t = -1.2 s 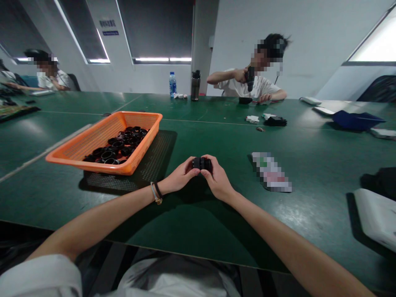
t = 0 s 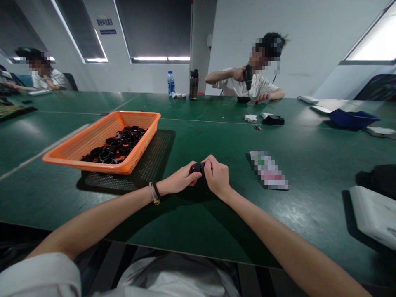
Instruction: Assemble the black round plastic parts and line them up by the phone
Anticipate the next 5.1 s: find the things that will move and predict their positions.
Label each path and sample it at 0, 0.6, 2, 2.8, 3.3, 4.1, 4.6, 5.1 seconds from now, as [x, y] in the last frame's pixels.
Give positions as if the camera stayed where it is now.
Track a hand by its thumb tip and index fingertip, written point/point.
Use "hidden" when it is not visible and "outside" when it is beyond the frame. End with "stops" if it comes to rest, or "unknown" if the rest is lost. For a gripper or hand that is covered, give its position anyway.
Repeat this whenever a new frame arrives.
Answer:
left hand: [202, 173]/[198, 175] [204, 181]/[202, 169] [198, 167]/[197, 164] [198, 164]/[196, 169] [199, 168]/[197, 167] [197, 163]/[197, 164] [199, 166]/[198, 168] [198, 170]/[198, 164]
right hand: [208, 161]/[203, 167] [211, 163]/[206, 170] [199, 163]/[197, 161] [199, 168]/[198, 159] [200, 165]/[198, 161] [200, 164]/[198, 160] [200, 167]/[198, 160] [200, 163]/[197, 163]

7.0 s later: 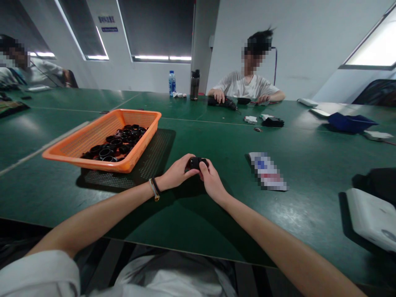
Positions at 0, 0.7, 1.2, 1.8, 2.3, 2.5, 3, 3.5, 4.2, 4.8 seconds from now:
black round plastic assembly: [197, 163] [199, 164] [197, 163] [199, 162] [198, 164] [198, 164] [197, 163] [198, 159] [254, 142] [248, 144]
left hand: [198, 170]/[196, 163] [199, 165]/[195, 169] [198, 167]/[197, 164] [197, 164]/[196, 168] [199, 168]/[199, 166] [198, 170]/[198, 163] [195, 170]/[196, 161] [197, 166]/[195, 154] [197, 170]/[201, 157] [198, 173]/[202, 161]
right hand: [199, 162]/[194, 163] [199, 166]/[197, 159] [198, 163]/[196, 162] [199, 165]/[197, 159] [199, 166]/[197, 160] [199, 163]/[197, 163] [199, 160]/[195, 164] [199, 168]/[196, 154] [248, 144]/[254, 137] [243, 145]/[249, 141]

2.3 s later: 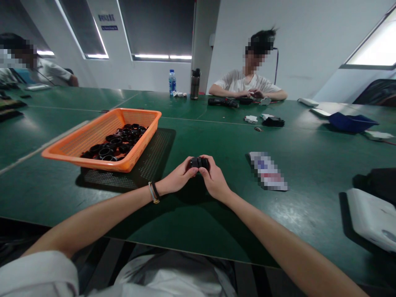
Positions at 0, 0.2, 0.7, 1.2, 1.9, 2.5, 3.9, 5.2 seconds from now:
black round plastic assembly: [199, 163] [198, 164] [198, 163] [199, 158] [255, 142] [249, 143] [245, 146] [245, 146]
left hand: [199, 167]/[199, 165] [199, 170]/[199, 162] [196, 170]/[197, 160] [197, 165]/[196, 153] [197, 169]/[201, 156] [198, 173]/[203, 161] [199, 179]/[206, 166] [200, 180]/[206, 167]
right hand: [199, 166]/[198, 159] [200, 163]/[197, 162] [200, 159]/[195, 163] [200, 168]/[196, 154] [249, 144]/[255, 136] [244, 145]/[250, 140] [250, 166]/[258, 144] [253, 166]/[266, 163]

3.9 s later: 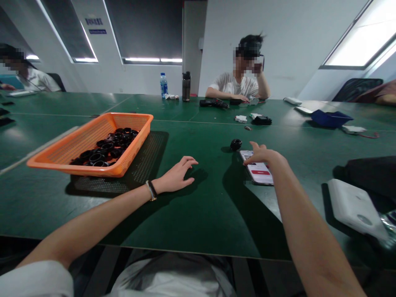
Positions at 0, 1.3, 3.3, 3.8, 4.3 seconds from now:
right hand: [241, 164]/[248, 143] [244, 164]/[256, 160] [195, 170]/[194, 169] stops

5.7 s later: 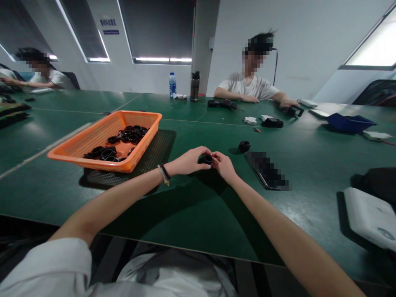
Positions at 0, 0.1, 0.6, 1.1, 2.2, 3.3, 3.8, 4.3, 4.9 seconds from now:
black round plastic shell: [204, 158] [206, 161] [185, 167] [183, 162] [192, 161] [190, 164] stops
black round plastic ring part: [210, 161] [212, 163] [208, 168] [207, 158] [201, 162] [200, 165] stops
left hand: [209, 167]/[211, 157] [211, 171]/[212, 161] [192, 176]/[194, 157] [188, 170]/[190, 159] [195, 168]/[196, 157] [193, 172]/[195, 161] stops
right hand: [210, 159]/[208, 159] [212, 158]/[209, 158] [212, 172]/[204, 160] [206, 164]/[203, 160] [198, 169]/[200, 158] [199, 171]/[198, 164] stops

